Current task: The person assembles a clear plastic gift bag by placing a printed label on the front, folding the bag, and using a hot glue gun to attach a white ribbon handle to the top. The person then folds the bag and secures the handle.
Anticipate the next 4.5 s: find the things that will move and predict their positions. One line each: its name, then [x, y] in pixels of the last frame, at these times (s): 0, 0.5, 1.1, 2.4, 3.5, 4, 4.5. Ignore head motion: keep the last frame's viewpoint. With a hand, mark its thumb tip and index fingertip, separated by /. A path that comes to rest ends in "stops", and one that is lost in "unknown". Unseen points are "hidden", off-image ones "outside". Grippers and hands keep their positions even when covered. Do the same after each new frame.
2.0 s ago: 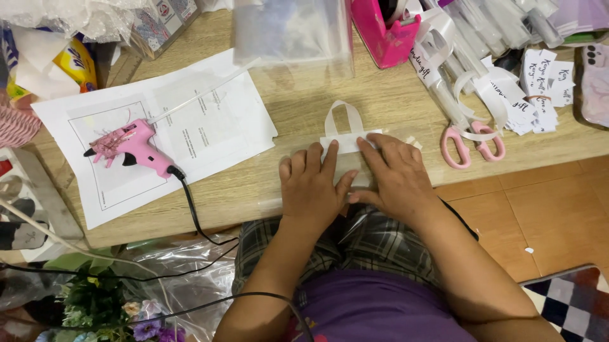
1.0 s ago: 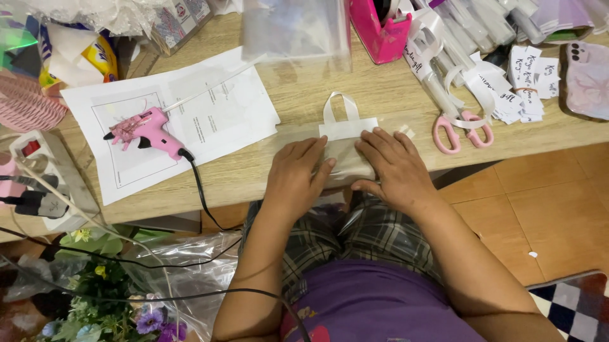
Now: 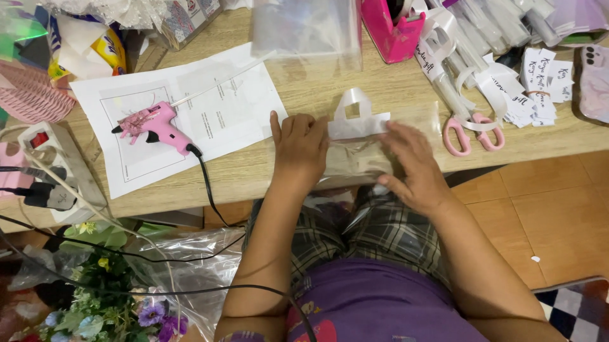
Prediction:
clear plastic gift bag with white handle: [358, 150] [363, 162] [363, 163] [362, 159] [358, 156] [353, 150] [349, 151]
left hand: [324, 138]/[324, 124] [328, 149]/[330, 154] [327, 153]/[331, 155] [328, 149]/[330, 152] [325, 138]/[328, 130] [318, 138]/[322, 130] [194, 132]/[165, 128]
right hand: [373, 182]/[379, 136] [387, 154]/[390, 155] [387, 154]/[390, 156] [391, 149]/[396, 152] [389, 146]/[393, 138] [366, 159]/[371, 138] [367, 156]/[370, 136]

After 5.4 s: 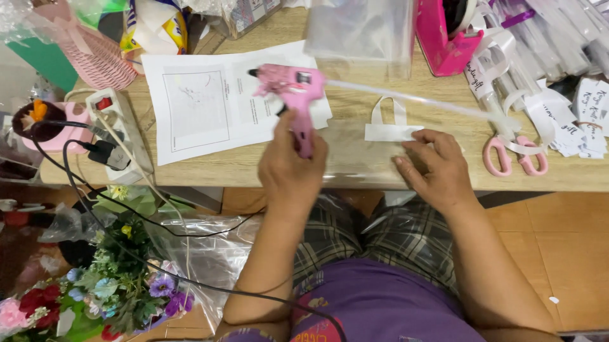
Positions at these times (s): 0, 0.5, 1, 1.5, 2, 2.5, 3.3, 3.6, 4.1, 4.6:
pink hot glue gun: [297, 92] [420, 129] [434, 125] [446, 131] [470, 119] [428, 119] [417, 122] [415, 123] [417, 123] [420, 127]
left hand: [309, 136]/[293, 115] [407, 168]/[404, 144] [351, 148]/[345, 144] [351, 147]/[351, 133] stops
right hand: [397, 160]/[403, 143] [404, 149]/[407, 170] [417, 151]/[416, 145] [415, 143]/[420, 145] [447, 138]/[438, 141] [415, 149]/[414, 151] [409, 146]/[410, 132] [406, 150]/[404, 133] [409, 150]/[411, 134] [409, 153]/[422, 144]

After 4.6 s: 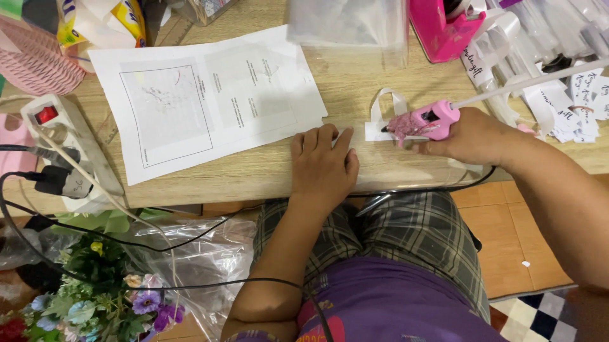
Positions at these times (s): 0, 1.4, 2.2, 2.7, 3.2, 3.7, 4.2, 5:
pink hot glue gun: [426, 123] [451, 132] [456, 122] [483, 101] [464, 123] [453, 125] [448, 117] [487, 92]
right hand: [413, 149]/[422, 138] [437, 153]/[434, 135] [440, 146]/[433, 130] [473, 117]/[454, 114] [450, 147]/[457, 158] [443, 154]/[455, 162] [439, 143]/[457, 152] [460, 108]/[459, 106]

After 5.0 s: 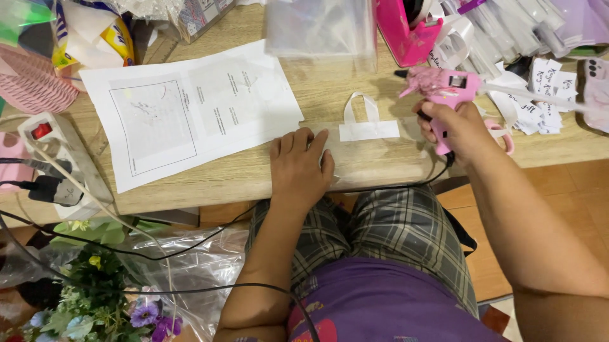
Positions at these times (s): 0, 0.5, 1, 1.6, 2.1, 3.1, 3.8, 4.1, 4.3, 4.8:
clear plastic gift bag with white handle: [369, 155] [369, 154] [370, 155] [359, 139] [360, 146] stops
pink hot glue gun: [445, 91] [447, 96] [438, 100] [419, 94] [445, 97] [382, 113] [391, 104] [407, 104] stops
left hand: [325, 150]/[324, 134] [385, 161]/[375, 149] [329, 151]/[325, 140] [312, 140]/[313, 128] [314, 142]/[311, 130] stops
right hand: [422, 107]/[424, 106] [443, 106]/[420, 106] [428, 118]/[410, 114] [405, 111]/[397, 110] [430, 114]/[418, 111] [366, 140]/[387, 128] [380, 129]/[389, 126] [394, 127]/[423, 136] [383, 134]/[414, 139] [392, 128]/[422, 133]

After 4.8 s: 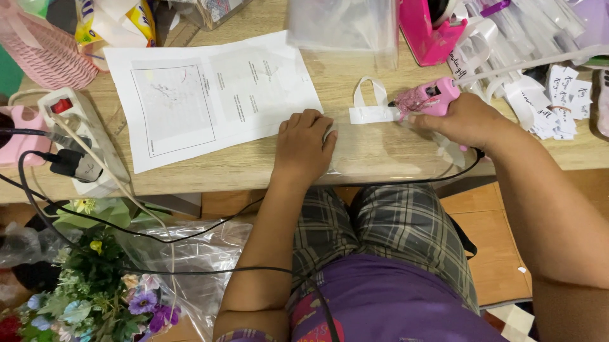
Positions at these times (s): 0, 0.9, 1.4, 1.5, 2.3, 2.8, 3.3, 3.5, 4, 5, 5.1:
pink hot glue gun: [429, 100] [433, 95] [437, 92] [440, 91] [445, 104] [446, 109] [420, 96] [372, 67] [177, 100] [188, 105] [188, 105]
left hand: [333, 133]/[331, 126] [334, 134]/[329, 127] [333, 134]/[329, 127] [333, 134]/[329, 126] [366, 139]/[358, 129] [454, 155]/[432, 148] [441, 143]/[425, 138] [394, 118]/[385, 113] [218, 119]/[215, 125] [341, 115]/[335, 127] [340, 113]/[333, 122]
right hand: [412, 123]/[440, 130] [412, 117]/[433, 125] [414, 116]/[432, 123] [418, 113]/[437, 125] [440, 106]/[421, 117] [444, 114]/[421, 115] [449, 121]/[405, 124] [478, 121]/[409, 118] [468, 112]/[416, 118] [485, 109]/[428, 117] [485, 106]/[427, 116]

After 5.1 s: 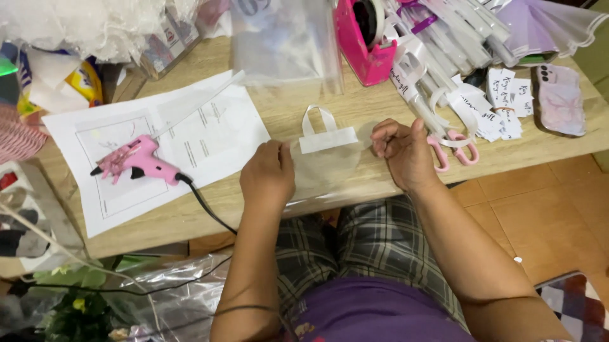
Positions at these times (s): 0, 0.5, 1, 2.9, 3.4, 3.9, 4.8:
clear plastic gift bag with white handle: [332, 167] [329, 156] [327, 154] [329, 163] [335, 165] [330, 166] [327, 175]
white ribbon strip: [463, 110] [463, 110] [463, 110] [463, 110] [463, 110] [463, 110] [368, 125]
left hand: [285, 147]/[283, 154] [287, 152]/[288, 149] [284, 153]/[286, 149] [288, 149]/[287, 150] [293, 152]/[293, 156] [287, 150]/[287, 153] [302, 165]/[298, 160]
right hand: [424, 121]/[374, 135] [429, 110]/[386, 133] [455, 93]/[414, 119] unknown

